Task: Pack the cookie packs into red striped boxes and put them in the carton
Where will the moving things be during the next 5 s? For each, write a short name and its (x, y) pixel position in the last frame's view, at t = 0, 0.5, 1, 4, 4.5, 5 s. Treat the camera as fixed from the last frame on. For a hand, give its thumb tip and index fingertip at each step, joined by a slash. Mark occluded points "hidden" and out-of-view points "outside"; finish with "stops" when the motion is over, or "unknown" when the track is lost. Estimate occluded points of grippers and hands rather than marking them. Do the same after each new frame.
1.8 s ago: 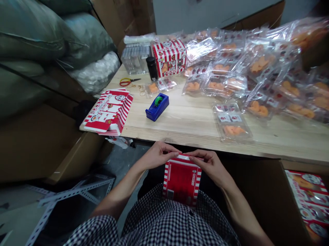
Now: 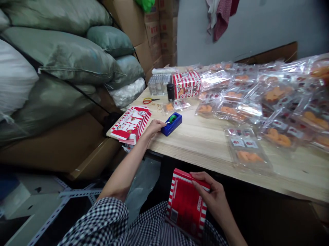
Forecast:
red striped box: (187, 204) (186, 202) (195, 183) hidden hidden hidden
red striped box: (130, 122) (130, 122) (130, 122) (132, 121) (130, 121) (182, 142)
left hand: (168, 124)/(165, 126) (162, 130)/(161, 133) (188, 173)/(186, 162) (158, 113)/(149, 104) (133, 120)/(135, 120) (159, 129)/(161, 128)

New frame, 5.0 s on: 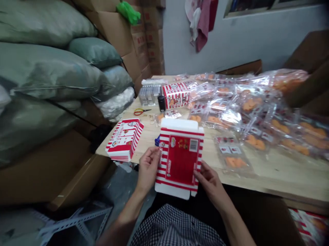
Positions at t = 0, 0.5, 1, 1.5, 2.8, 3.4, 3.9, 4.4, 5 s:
red striped box: (179, 159) (207, 172) (212, 170) (210, 182) (200, 197) (206, 201) (207, 203) (209, 208) (209, 205)
left hand: (157, 150)/(158, 147) (191, 172)/(179, 149) (205, 180)/(203, 172) (200, 181)/(201, 172) (188, 170)/(188, 170) (191, 166)/(186, 157) (196, 170)/(201, 169) (199, 176)/(202, 173) (201, 173)/(203, 177)
right hand: (198, 170)/(194, 156) (217, 182)/(214, 168) (214, 186)/(217, 171) (216, 181)/(212, 174) (210, 179)/(207, 172) (215, 171)/(211, 165) (216, 175)/(212, 171) (217, 182)/(211, 176) (215, 179)/(209, 175)

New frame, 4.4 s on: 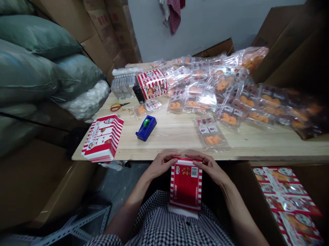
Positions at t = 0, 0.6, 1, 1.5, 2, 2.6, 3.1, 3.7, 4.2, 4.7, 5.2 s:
red striped box: (186, 185) (186, 184) (186, 188) (189, 180) (187, 180) (188, 162) (184, 146) (185, 155) (173, 153) (171, 148) (174, 146)
left hand: (178, 160)/(182, 156) (180, 156)/(183, 159) (179, 169)/(183, 160) (147, 136)/(141, 131) (140, 128)/(141, 132) (138, 140)/(139, 141) (183, 149)/(162, 129) (179, 147)/(172, 138) (169, 140)/(167, 138) (153, 130)/(152, 127) (175, 140)/(173, 126)
right hand: (194, 161)/(190, 157) (193, 159)/(188, 156) (195, 168)/(188, 162) (197, 160)/(194, 156) (199, 162)/(198, 157) (204, 153)/(203, 148) (191, 159)/(187, 153) (200, 148)/(200, 142) (191, 140)/(189, 136) (199, 134)/(209, 127) (208, 148)/(232, 129)

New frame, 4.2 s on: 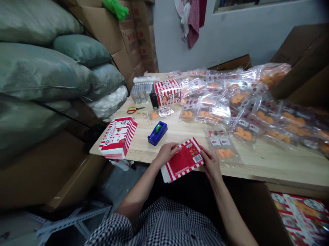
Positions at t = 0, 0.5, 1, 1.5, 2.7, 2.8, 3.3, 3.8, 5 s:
red striped box: (182, 161) (180, 155) (184, 153) (184, 153) (184, 155) (184, 154) (188, 152) (184, 146) (190, 143)
clear cookie pack: (222, 146) (221, 142) (227, 148) (197, 175) (148, 165) (148, 163) (160, 149) (173, 137) (191, 139)
left hand: (179, 147)/(178, 145) (165, 135)/(164, 132) (187, 147)/(186, 134) (174, 158)/(170, 130) (143, 166)/(142, 168) (145, 165)/(145, 165) (154, 147)/(153, 143) (172, 146)/(180, 140) (181, 136)/(178, 128)
right hand: (202, 150)/(200, 146) (210, 145)/(221, 139) (220, 161)/(247, 145) (209, 195)/(192, 164) (181, 169)/(171, 143) (181, 169)/(171, 144) (181, 163)/(178, 139) (175, 157)/(188, 132) (202, 139)/(205, 137)

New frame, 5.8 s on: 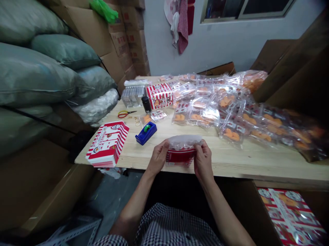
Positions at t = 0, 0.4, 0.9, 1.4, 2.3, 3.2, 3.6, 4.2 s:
red striped box: (182, 151) (182, 151) (183, 152) (182, 201) (182, 204) (183, 202) (183, 203) (181, 204)
clear cookie pack: (181, 146) (182, 146) (184, 146) (184, 178) hidden hidden hidden hidden
left hand: (169, 142)/(177, 139) (173, 143)/(178, 140) (173, 142)/(177, 141) (176, 174)/(178, 172) (175, 181)/(180, 175) (180, 173)/(184, 171) (175, 181)/(183, 174) (140, 135)/(139, 133)
right hand: (194, 144)/(195, 144) (195, 144)/(195, 146) (202, 142)/(193, 141) (196, 178)/(195, 175) (195, 185)/(188, 178) (189, 174)/(185, 172) (193, 186)/(186, 174) (190, 180)/(185, 177)

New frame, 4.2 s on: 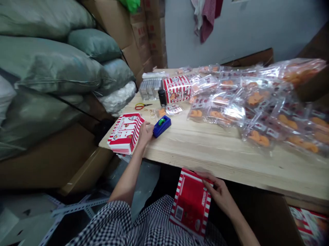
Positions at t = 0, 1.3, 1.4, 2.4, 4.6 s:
red striped box: (192, 202) (205, 167) (206, 157) (208, 153) hidden
left hand: (155, 128)/(154, 127) (160, 137)/(161, 138) (172, 142)/(174, 141) (202, 156)/(199, 139) unknown
right hand: (204, 180)/(198, 176) (223, 170)/(219, 163) (223, 164)/(218, 156) (218, 165)/(212, 156) (280, 218)/(264, 195)

